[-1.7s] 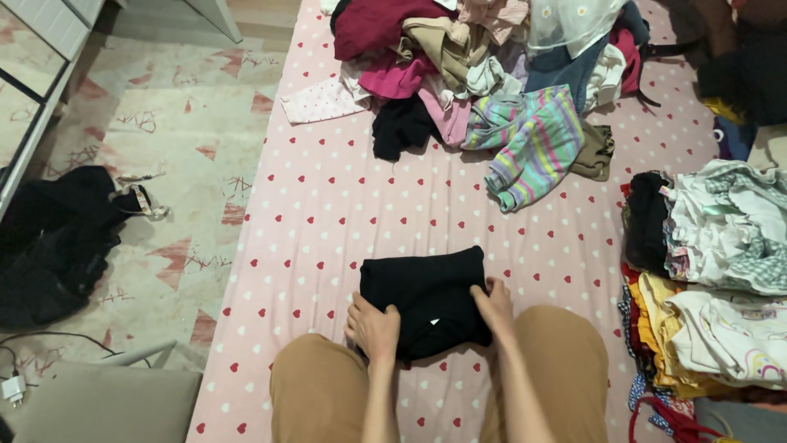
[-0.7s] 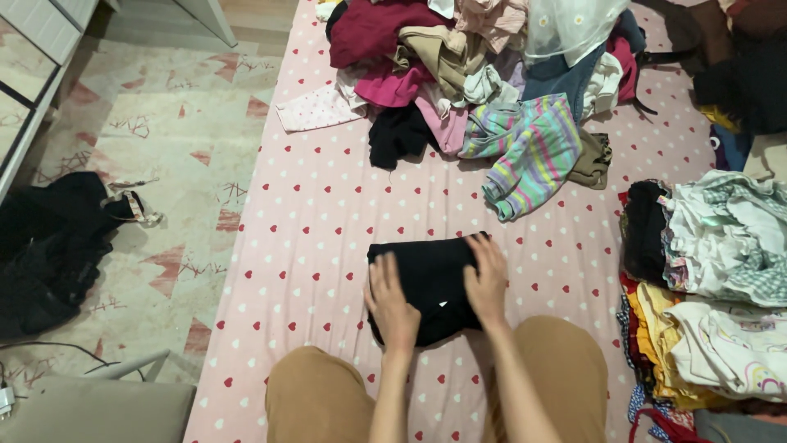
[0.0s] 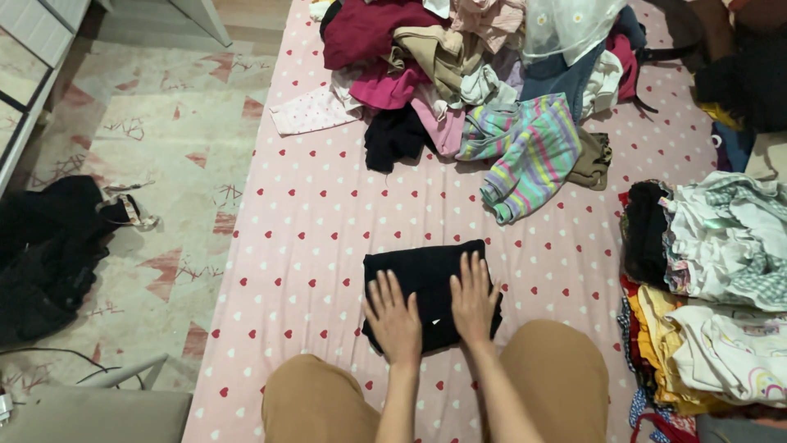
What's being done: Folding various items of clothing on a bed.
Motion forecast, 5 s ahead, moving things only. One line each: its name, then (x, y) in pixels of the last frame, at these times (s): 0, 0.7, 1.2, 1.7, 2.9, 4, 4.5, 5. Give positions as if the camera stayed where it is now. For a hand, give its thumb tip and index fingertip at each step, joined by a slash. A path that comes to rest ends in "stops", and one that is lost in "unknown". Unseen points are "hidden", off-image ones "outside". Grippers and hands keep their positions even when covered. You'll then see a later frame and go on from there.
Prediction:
folded black shirt: (430, 295) (430, 292) (435, 279) (516, 229) (718, 218) (754, 331) (759, 349) (749, 343)
left hand: (413, 293)/(388, 273) (406, 300)/(376, 291) (410, 304)/(383, 275) (483, 256)/(460, 221) (682, 235)/(662, 193) (727, 311)/(702, 284) (719, 327)/(705, 269) (726, 344)/(748, 314)
right hand: (453, 279)/(466, 254) (482, 302)/(481, 297) (465, 298)/(461, 293) (544, 259)/(549, 250) (742, 250)/(733, 241) outside outside (748, 332)/(778, 314)

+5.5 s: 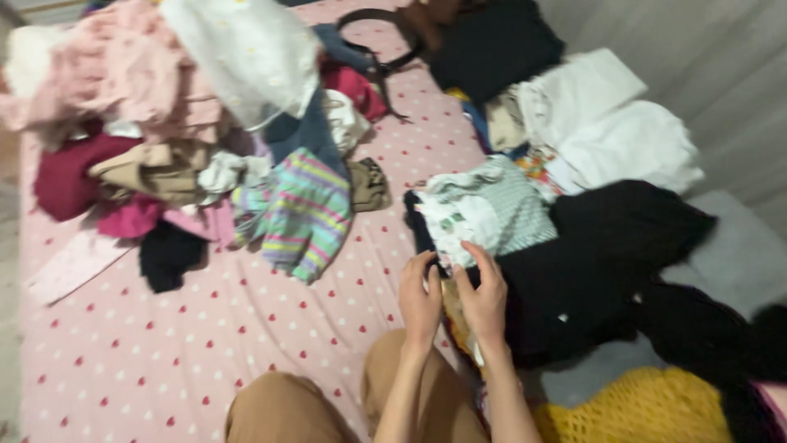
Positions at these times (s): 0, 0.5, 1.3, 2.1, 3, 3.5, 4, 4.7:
pastel striped sleeveless romper: (299, 213) (299, 213) (331, 266) (323, 384) (315, 372) (298, 389) (327, 410) (331, 413)
left hand: (434, 269)/(431, 254) (318, 282)/(295, 271) (319, 294)/(335, 294) (296, 359)/(288, 341) (228, 383)/(227, 383) (298, 374)/(293, 359) (312, 400)/(314, 401) (292, 362)/(298, 363)
right hand: (458, 267)/(466, 244) (332, 284)/(332, 267) (348, 280)/(350, 282) (317, 339)/(319, 321) (372, 300)/(379, 291) (306, 374)/(300, 359) (343, 385)/(349, 385) (318, 350)/(311, 342)

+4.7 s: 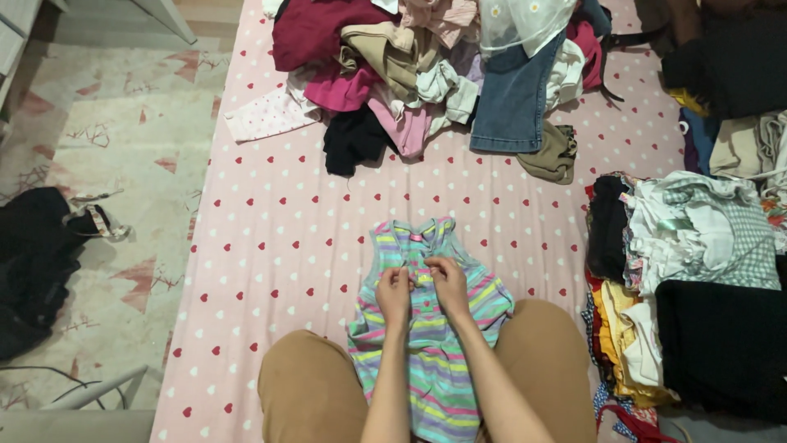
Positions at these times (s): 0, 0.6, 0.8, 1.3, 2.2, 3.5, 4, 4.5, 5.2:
left hand: (404, 268)/(406, 272) (403, 267)/(407, 275) (417, 273)/(409, 271) (416, 273)/(414, 276) (413, 275)/(415, 274) (418, 275)/(415, 277) (418, 275)/(414, 275) (421, 278)/(417, 275) (412, 269)/(410, 271)

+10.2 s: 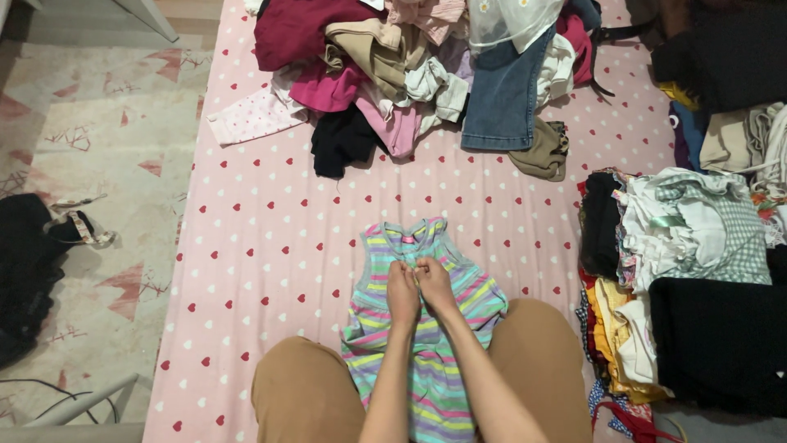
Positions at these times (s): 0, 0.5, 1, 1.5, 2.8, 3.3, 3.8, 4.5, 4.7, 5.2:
right hand: (418, 267)/(418, 263) (419, 268)/(419, 266) (416, 256)/(416, 248) (414, 251)/(414, 248) (416, 248)/(415, 251) (410, 252)/(419, 252) (411, 253)/(417, 251) (422, 253)/(421, 248) (422, 253)/(420, 248) (417, 254)/(417, 255)

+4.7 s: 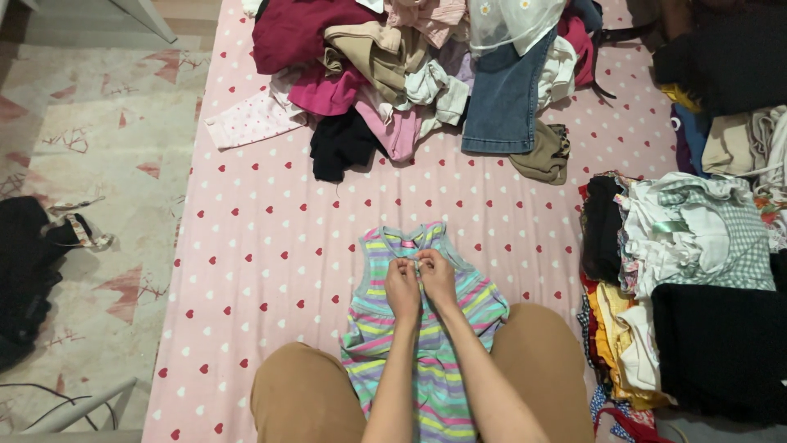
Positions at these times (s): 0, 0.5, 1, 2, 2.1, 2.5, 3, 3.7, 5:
pastel striped sleeveless romper: (418, 333) (417, 334) (418, 334) (416, 335) (415, 334) (416, 335) (421, 334) (414, 332) (428, 305)
left hand: (411, 260)/(408, 263) (412, 266)/(408, 267) (408, 263)/(407, 265) (404, 263)/(403, 265) (403, 264)/(403, 267) (409, 273)/(402, 259) (380, 284)/(354, 276) (430, 263)/(419, 255) (422, 281)/(418, 283)
right hand: (421, 260)/(419, 255) (416, 261)/(415, 262) (417, 260)/(416, 263) (415, 260)/(417, 258) (415, 261)/(417, 259) (418, 273)/(418, 266) (451, 273)/(467, 262) (447, 247)/(430, 245) (463, 254)/(445, 246)

